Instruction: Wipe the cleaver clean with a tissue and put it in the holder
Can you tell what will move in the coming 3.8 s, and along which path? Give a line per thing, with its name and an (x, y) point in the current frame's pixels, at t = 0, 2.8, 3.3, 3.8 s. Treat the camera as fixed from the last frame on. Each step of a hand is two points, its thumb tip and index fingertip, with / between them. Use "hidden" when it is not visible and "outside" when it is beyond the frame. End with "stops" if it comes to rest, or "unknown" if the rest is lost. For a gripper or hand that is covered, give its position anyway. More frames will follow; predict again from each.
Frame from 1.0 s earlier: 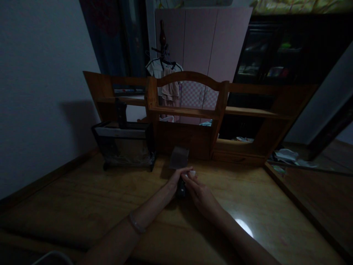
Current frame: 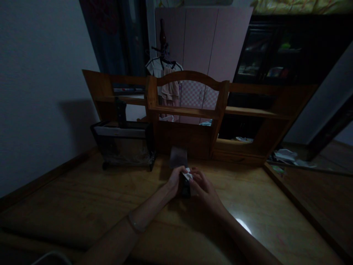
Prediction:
white tissue: (188, 174) (194, 184) (197, 186) hidden
right hand: (193, 180)/(190, 172) (195, 179)/(194, 166) (204, 171)/(190, 180) unknown

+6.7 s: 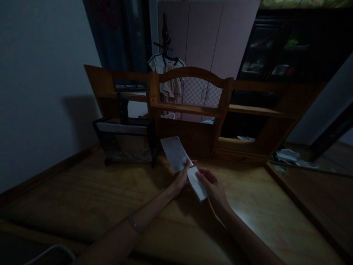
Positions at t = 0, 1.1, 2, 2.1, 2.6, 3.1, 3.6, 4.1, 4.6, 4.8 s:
white tissue: (197, 183) (199, 187) (199, 186) (199, 186) (200, 188) (202, 188) (200, 187) (199, 182) (196, 177) (195, 176)
left hand: (187, 160)/(196, 162) (189, 161)/(198, 163) (188, 160)/(200, 164) (186, 159)/(202, 166) (198, 168)/(204, 171) (198, 168)/(205, 169) (198, 169)/(204, 169) (196, 165)/(200, 167) (192, 162)/(200, 162) (191, 161)/(198, 162)
right hand: (200, 173)/(198, 172) (201, 173)/(197, 174) (197, 176)/(193, 178) (197, 177)/(193, 178) (197, 176)/(194, 174) (198, 175)/(197, 171) (197, 180)/(196, 180) (210, 166)/(203, 174) (207, 170)/(202, 174) (204, 173)/(202, 182)

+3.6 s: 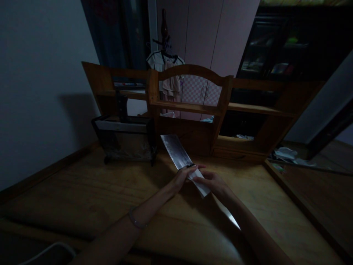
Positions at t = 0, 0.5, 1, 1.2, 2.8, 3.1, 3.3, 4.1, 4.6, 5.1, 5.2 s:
white tissue: (200, 184) (198, 179) (196, 175) (194, 174) (190, 171) (192, 174) (194, 176) (198, 183) (198, 188) (200, 186) (202, 186)
left hand: (197, 166)/(204, 166) (195, 162)/(199, 165) (192, 160)/(200, 160) (191, 159)/(198, 160) (184, 158)/(189, 163) (186, 160)/(193, 164) (187, 159)/(196, 164) (183, 154)/(197, 159) (188, 156)/(196, 165) (190, 159)/(194, 165) (193, 161)/(195, 163)
right hand: (196, 178)/(195, 178) (210, 164)/(202, 172) (206, 168)/(202, 172) (203, 170)/(201, 180) (202, 177)/(195, 166) (203, 178)/(194, 168) (203, 181)/(194, 168) (197, 176)/(190, 170) (195, 180)/(190, 174) (194, 179)/(190, 177) (195, 179)/(192, 181)

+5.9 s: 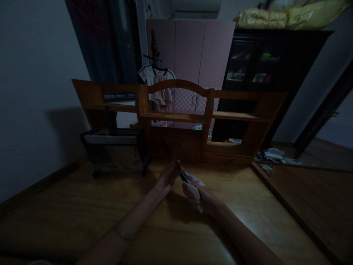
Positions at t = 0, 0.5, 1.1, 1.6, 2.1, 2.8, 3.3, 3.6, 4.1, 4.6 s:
white tissue: (195, 190) (198, 183) (196, 177) (194, 180) (193, 187) (198, 185) (190, 180) (184, 186) (190, 208) (190, 169)
right hand: (190, 181)/(188, 189) (199, 176)/(195, 177) (191, 178)/(190, 178) (202, 176)/(196, 178) (189, 188)/(185, 181) (195, 177)/(194, 179) (195, 186)/(185, 170) (195, 201)/(174, 181) (204, 220)/(183, 199) (197, 171)/(192, 167)

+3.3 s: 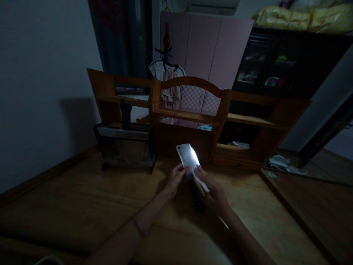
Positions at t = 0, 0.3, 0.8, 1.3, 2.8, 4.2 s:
white tissue: (201, 183) (194, 188) (200, 211) (201, 171) (191, 178) (189, 181)
right hand: (206, 189)/(197, 171) (205, 205)/(184, 182) (214, 225)/(194, 201) (208, 173)/(203, 169) (195, 182)/(190, 183) (196, 187)/(191, 182)

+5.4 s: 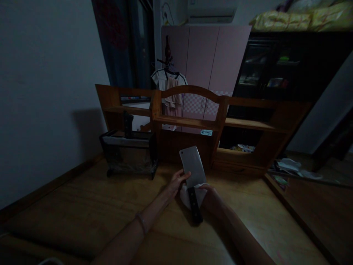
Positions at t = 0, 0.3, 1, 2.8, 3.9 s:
steel cleaver with black handle: (193, 175) (193, 176) (194, 176) (191, 173) (202, 198)
white tissue: (192, 196) (192, 197) (198, 197) (203, 185) (213, 174)
left hand: (191, 174)/(192, 170) (192, 174)/(191, 171) (192, 174)/(192, 170) (190, 172)/(191, 169) (201, 193)/(204, 191)
right hand: (199, 186)/(191, 183) (199, 188)/(193, 185) (197, 189)/(194, 187) (204, 179)/(201, 184) (217, 172)/(216, 179)

